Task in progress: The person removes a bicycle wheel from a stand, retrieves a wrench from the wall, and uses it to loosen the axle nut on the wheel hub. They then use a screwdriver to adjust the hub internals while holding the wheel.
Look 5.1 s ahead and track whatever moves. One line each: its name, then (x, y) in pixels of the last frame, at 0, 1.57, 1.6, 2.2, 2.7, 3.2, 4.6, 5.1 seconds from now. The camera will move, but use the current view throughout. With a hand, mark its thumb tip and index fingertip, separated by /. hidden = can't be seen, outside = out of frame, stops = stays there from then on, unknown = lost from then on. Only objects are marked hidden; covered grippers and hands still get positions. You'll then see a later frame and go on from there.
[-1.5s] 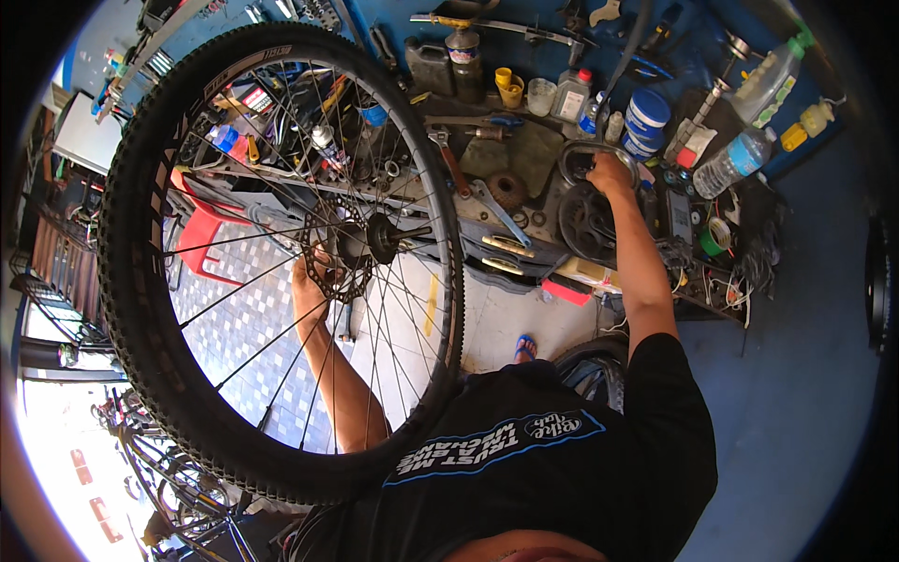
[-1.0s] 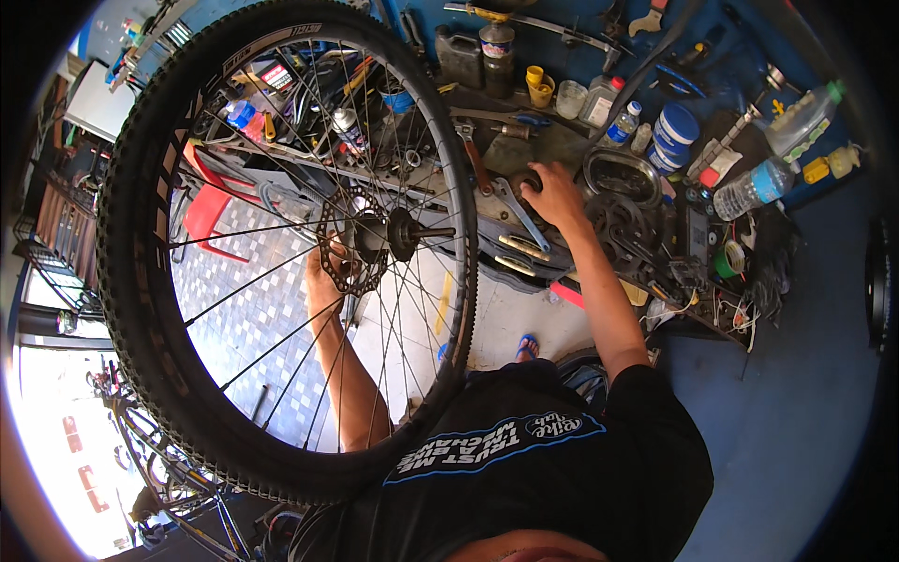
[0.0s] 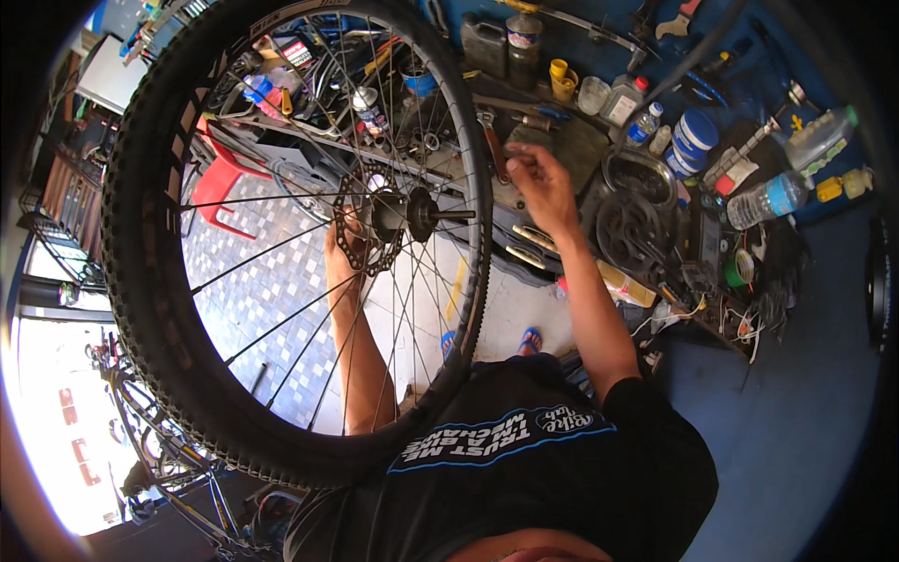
bicycle wheel with knobby black tire and disc rotor: (377, 219) (354, 251) (356, 250) (369, 252) (368, 248) hidden (332, 299) (328, 303)
left hand: (366, 225)/(360, 214) (340, 255)/(345, 249) (339, 255)/(346, 250) (340, 255)/(354, 254) (366, 270)/(357, 254) unknown
right hand: (509, 170)/(508, 152) (488, 173)/(493, 173) (484, 167)/(488, 166) (449, 124)/(445, 135) (459, 150)/(474, 170) (432, 162)/(434, 169) (442, 171)/(438, 166) (435, 175)/(447, 167)

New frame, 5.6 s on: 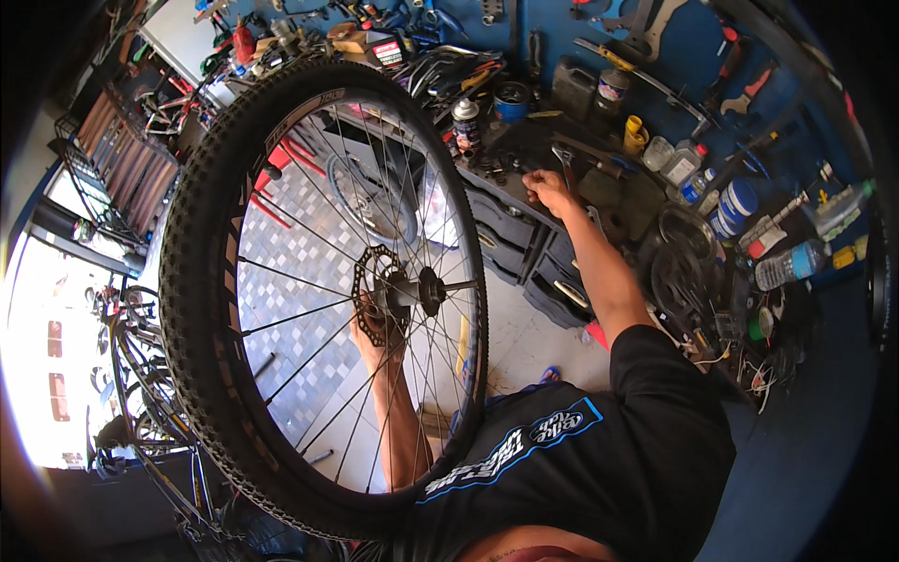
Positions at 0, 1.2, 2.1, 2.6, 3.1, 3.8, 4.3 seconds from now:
bicycle wheel with knobby black tire and disc rotor: (391, 292) (485, 214) stops
small metal axle nut: (532, 195) (602, 244) (574, 229) stops
left hand: (389, 300)/(373, 287) (459, 210)/(471, 212) (455, 216)/(465, 210) (464, 214)/(466, 211) stops
right hand: (522, 177)/(525, 184) (608, 244)/(607, 237) (552, 231)/(550, 232) (542, 235)/(545, 240) (549, 234)/(550, 235) stops

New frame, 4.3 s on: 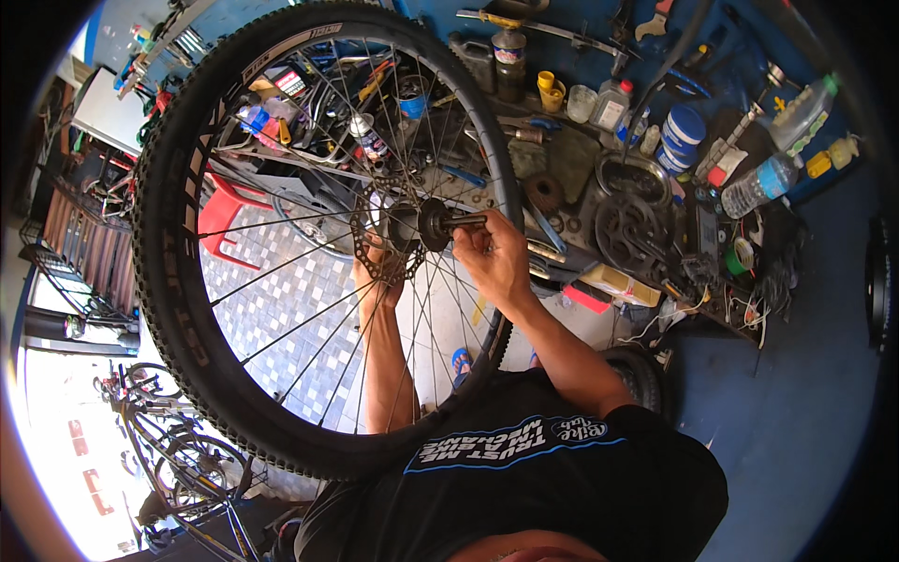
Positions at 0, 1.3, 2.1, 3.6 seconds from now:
small metal axle nut: (479, 221) (454, 214) hidden hidden
right hand: (456, 233)/(463, 234) (456, 215)/(455, 205) (452, 216)/(456, 209) (466, 230)/(460, 232)

